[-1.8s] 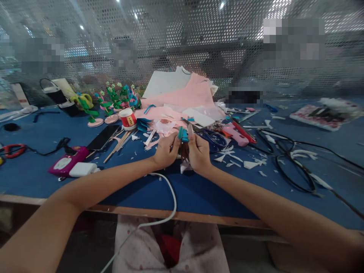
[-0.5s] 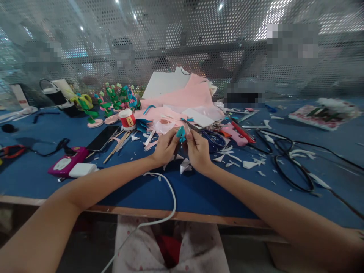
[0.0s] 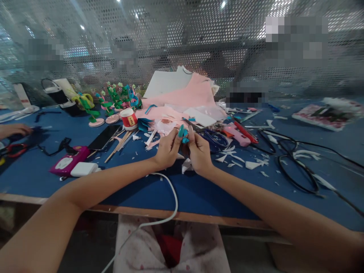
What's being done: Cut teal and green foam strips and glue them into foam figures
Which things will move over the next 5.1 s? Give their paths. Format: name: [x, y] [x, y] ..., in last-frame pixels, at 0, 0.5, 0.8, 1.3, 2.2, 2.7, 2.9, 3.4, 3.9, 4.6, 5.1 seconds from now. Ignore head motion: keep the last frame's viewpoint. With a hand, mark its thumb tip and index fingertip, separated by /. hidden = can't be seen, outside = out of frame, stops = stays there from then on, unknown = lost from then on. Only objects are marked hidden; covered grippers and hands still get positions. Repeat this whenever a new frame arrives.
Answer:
left hand: [182, 134]/[179, 143] [182, 136]/[179, 145] [180, 133]/[177, 141] [180, 134]/[180, 141] [180, 132]/[183, 138] [180, 135]/[179, 139] [182, 144]/[181, 144] [187, 147]/[187, 129] [186, 144]/[190, 133] [179, 136]/[181, 140] [181, 136]/[182, 141]

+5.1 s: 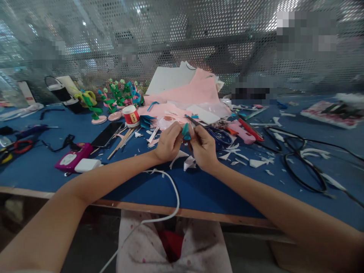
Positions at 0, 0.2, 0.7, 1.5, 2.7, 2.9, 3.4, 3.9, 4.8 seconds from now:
teal foam strip: [186, 133] [185, 133] [185, 132] [185, 131] [192, 132] [190, 130] [183, 124] [180, 124] [193, 139]
pink hot glue gun: [243, 133] [243, 133] [243, 133] [243, 133] [243, 133] [243, 133] [243, 133] [243, 133] [247, 114]
left hand: [184, 134]/[185, 138] [184, 135]/[186, 138] [182, 134]/[185, 135] [185, 134]/[191, 124] [191, 138]/[193, 122] [188, 136]/[192, 120] [178, 123]/[179, 117] [179, 124]/[179, 119] [193, 151]/[199, 148]
right hand: [188, 131]/[192, 141] [187, 132]/[192, 142] [189, 131]/[191, 142] [189, 130]/[183, 131] [188, 122]/[180, 132] [185, 125]/[180, 134] [196, 123]/[190, 134] [184, 140]/[185, 134] [240, 122]/[246, 124]

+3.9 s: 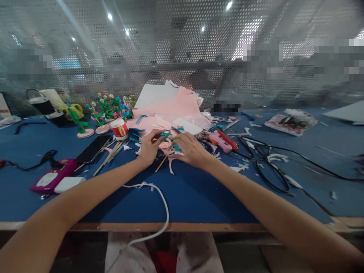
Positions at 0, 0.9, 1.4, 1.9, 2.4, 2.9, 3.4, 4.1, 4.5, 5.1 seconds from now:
teal foam strip: [167, 136] [180, 150] [178, 146] [174, 142] [174, 143] [173, 141] [179, 132] [175, 142] stops
pink hot glue gun: [220, 141] [223, 127] [221, 121] [207, 130] [207, 132] [214, 127] [220, 122] [211, 127] [210, 126] [208, 128]
left hand: [166, 136]/[166, 131] [180, 161]/[186, 159] [175, 148]/[179, 143] [172, 139]/[172, 136] [172, 140]/[170, 137] [168, 137]/[168, 133] [181, 126]/[182, 124] [174, 142]/[171, 133] stops
right hand: [172, 151]/[173, 145] [219, 133]/[224, 135] [213, 126]/[225, 133] [201, 138]/[206, 134] [201, 139]/[207, 137] unknown

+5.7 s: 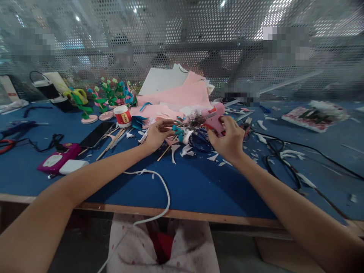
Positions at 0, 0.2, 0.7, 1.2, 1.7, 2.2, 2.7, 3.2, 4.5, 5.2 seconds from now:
pink hot glue gun: [213, 118] [213, 118] [214, 118] [218, 117] [231, 122] [230, 127] stops
thin wooden stick: [164, 153] [164, 153] [164, 153] [164, 153] [164, 153] [162, 155] [177, 153] [178, 152] [189, 126] [184, 128]
left hand: [177, 133]/[173, 124] [178, 134]/[174, 124] [178, 133]/[173, 123] [176, 130]/[171, 120] [170, 126]/[165, 116] [170, 127]/[166, 118] [169, 126]/[165, 118] [169, 126]/[166, 118] [171, 128]/[167, 120] [172, 129]/[168, 121]
right hand: [208, 128]/[213, 121] [209, 129]/[213, 121] [211, 128]/[214, 122] [210, 126]/[216, 119] [222, 122]/[236, 120] [171, 160]/[161, 154] [183, 145]/[178, 144] [174, 154]/[179, 156] [191, 126]/[190, 130] [189, 132]/[184, 130]

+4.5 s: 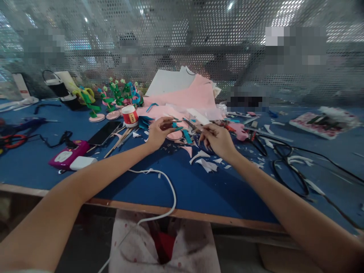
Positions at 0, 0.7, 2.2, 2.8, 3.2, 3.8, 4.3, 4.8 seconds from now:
thin wooden stick: [196, 128] [191, 130] [190, 133] [189, 133] [190, 132] [189, 131] [188, 136] [189, 136]
left hand: [178, 129]/[173, 121] [179, 130]/[174, 122] [179, 130]/[174, 122] [180, 131]/[175, 122] [178, 130]/[174, 117] [179, 129]/[174, 113] [178, 130]/[178, 116] [178, 129]/[179, 118]
right hand: [198, 128]/[197, 132] [196, 134]/[190, 132] [193, 137]/[187, 136] [193, 138]/[186, 138] [193, 136]/[187, 133] [191, 135]/[189, 135] [188, 139]/[185, 138] [189, 137]/[186, 138]

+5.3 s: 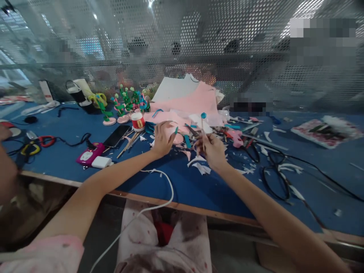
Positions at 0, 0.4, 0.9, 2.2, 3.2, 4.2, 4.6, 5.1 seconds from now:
teal foam strip: [204, 116] [186, 137] [197, 121] hidden hidden [186, 138] stops
thin wooden stick: [202, 129] [185, 146] [196, 132] hidden hidden hidden hidden hidden
left hand: [175, 133]/[170, 122] [178, 141]/[176, 128] [173, 139]/[175, 127] [166, 134]/[163, 134] [147, 135]/[150, 130] unknown
right hand: [199, 134]/[198, 140] [181, 150]/[183, 155] [194, 136]/[195, 140] [177, 144]/[180, 143] [187, 138]/[185, 144] [235, 139]/[254, 131] [196, 124]/[208, 113] [206, 120]/[208, 116]

